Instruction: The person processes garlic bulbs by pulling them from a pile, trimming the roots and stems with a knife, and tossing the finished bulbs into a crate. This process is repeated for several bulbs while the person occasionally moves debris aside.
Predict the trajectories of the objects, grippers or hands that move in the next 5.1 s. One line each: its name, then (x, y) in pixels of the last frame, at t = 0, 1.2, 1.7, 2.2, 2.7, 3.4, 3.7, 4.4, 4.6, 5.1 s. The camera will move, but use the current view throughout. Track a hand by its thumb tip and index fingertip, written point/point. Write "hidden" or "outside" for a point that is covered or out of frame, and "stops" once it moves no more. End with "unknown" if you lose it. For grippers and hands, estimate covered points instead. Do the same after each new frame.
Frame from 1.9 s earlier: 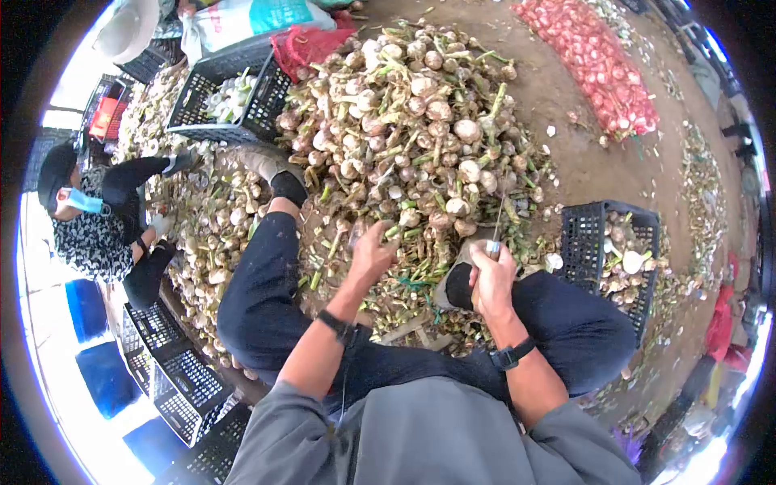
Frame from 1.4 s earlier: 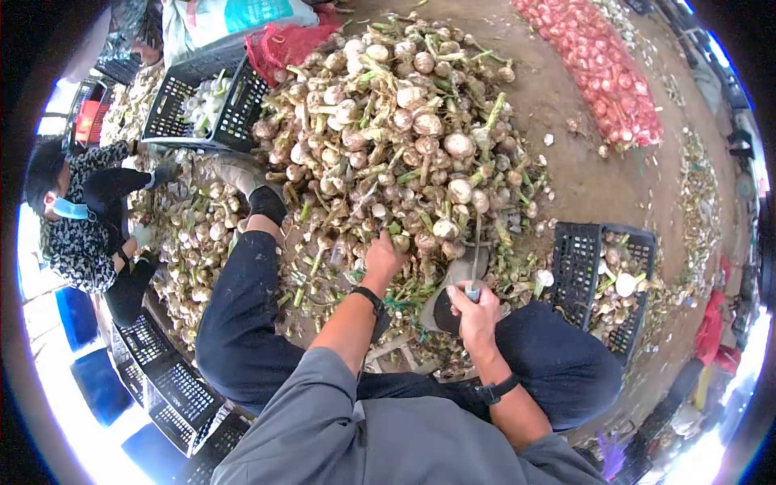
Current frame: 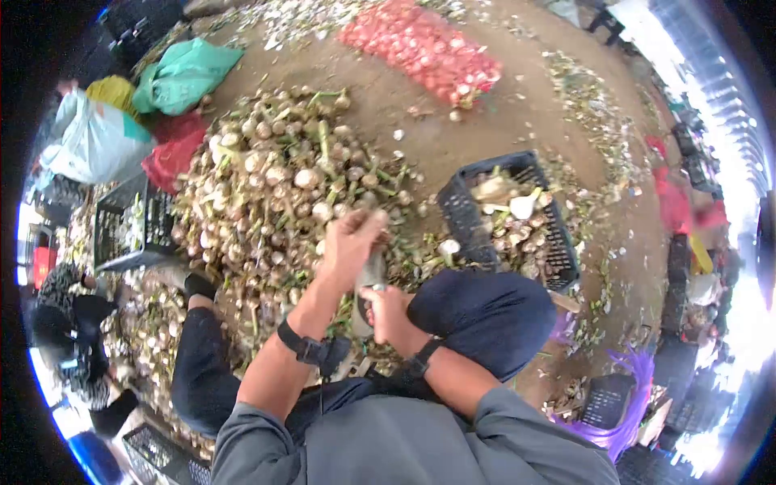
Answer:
broad-bladed knife: (373, 269) (312, 278) (291, 326) (315, 284) (279, 341) (288, 281) (296, 273) (303, 306) (321, 272) (353, 242)
large garlic bulb: (355, 222) (303, 293) (287, 309) (271, 322) (278, 315) (281, 322) (278, 312) (290, 319) (314, 309) (313, 313)
left hand: (371, 217)/(377, 217) (319, 309)/(313, 282) (317, 328)/(309, 312) (293, 337)/(285, 315) (292, 334)/(284, 317) (295, 338)/(281, 306) (287, 321)/(281, 301) (282, 319)/(285, 308) (273, 314)/(278, 310) (330, 317)/(316, 310)
right hand: (363, 289)/(370, 297) (328, 306)/(333, 297) (320, 335)/(326, 329) (332, 312)/(334, 301) (309, 341)/(311, 333) (292, 309)/(298, 309) (298, 303)/(293, 313) (318, 323)/(326, 319) (320, 302)/(324, 298) (341, 277)/(343, 279)

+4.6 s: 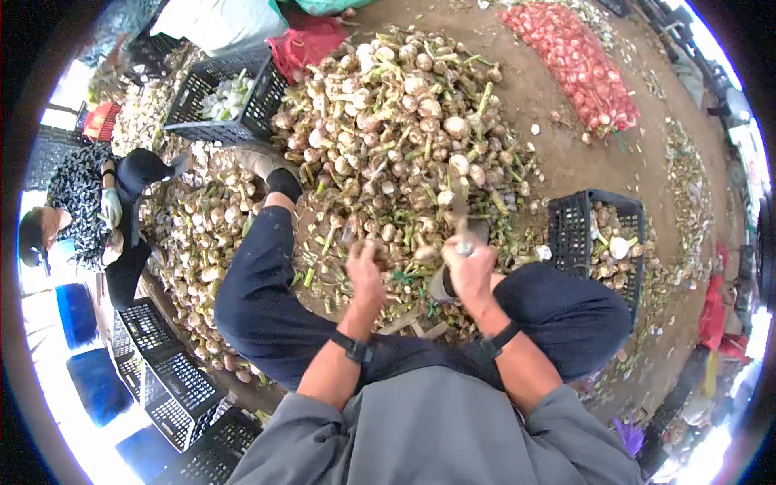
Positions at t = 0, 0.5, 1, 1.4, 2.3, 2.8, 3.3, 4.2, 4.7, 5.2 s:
broad-bladed knife: (461, 221) (502, 208) (453, 252) (409, 257) (445, 215) (459, 217) (433, 250) (389, 282) (443, 231) (445, 268)
large garlic bulb: (424, 253) (419, 257) (414, 261) (401, 268) hidden hidden hidden hidden hidden hidden
small garlic bulb: hidden hidden hidden hidden hidden (336, 221) (368, 230) (394, 259) (397, 282) (398, 261)
left hand: (379, 242)/(382, 240) (416, 268)/(404, 255) (420, 248)/(420, 251) (421, 266)/(424, 265) (290, 225)/(284, 216) (355, 228)/(327, 221) (384, 239)/(375, 230) (399, 280)/(394, 276) (415, 301)/(413, 275) (392, 294)/(404, 285)
right hand: (447, 250)/(450, 248) (477, 235)/(477, 237) (449, 258)/(453, 254) (433, 277)/(438, 268) (437, 249)/(441, 254) (447, 245)/(448, 252) (426, 257)/(431, 256) (419, 295)/(427, 283) (444, 265)/(444, 262) (435, 280)/(440, 277)

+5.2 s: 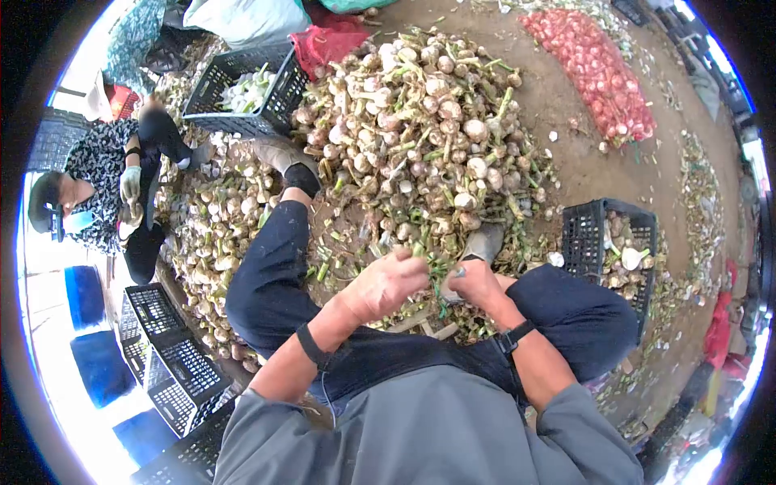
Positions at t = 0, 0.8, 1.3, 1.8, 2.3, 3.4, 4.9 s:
broad-bladed knife: (458, 269) (482, 213) (481, 213) (476, 210) (469, 212) (670, 232) (497, 179)
garlic bulb with stalk: hidden hidden hidden hidden (424, 243) (631, 223) hidden
left hand: (406, 291)/(418, 283) (389, 237)/(389, 214) (382, 237)/(371, 240) (416, 242)/(401, 238) (427, 254)/(420, 230) (415, 265)/(405, 265) (441, 231)/(441, 204)
right hand: (448, 281)/(454, 277) (464, 247)/(464, 248) (461, 239)/(462, 242) (456, 243)/(457, 244) (450, 241)/(450, 242) (649, 236)/(642, 239) (468, 216)/(472, 217)

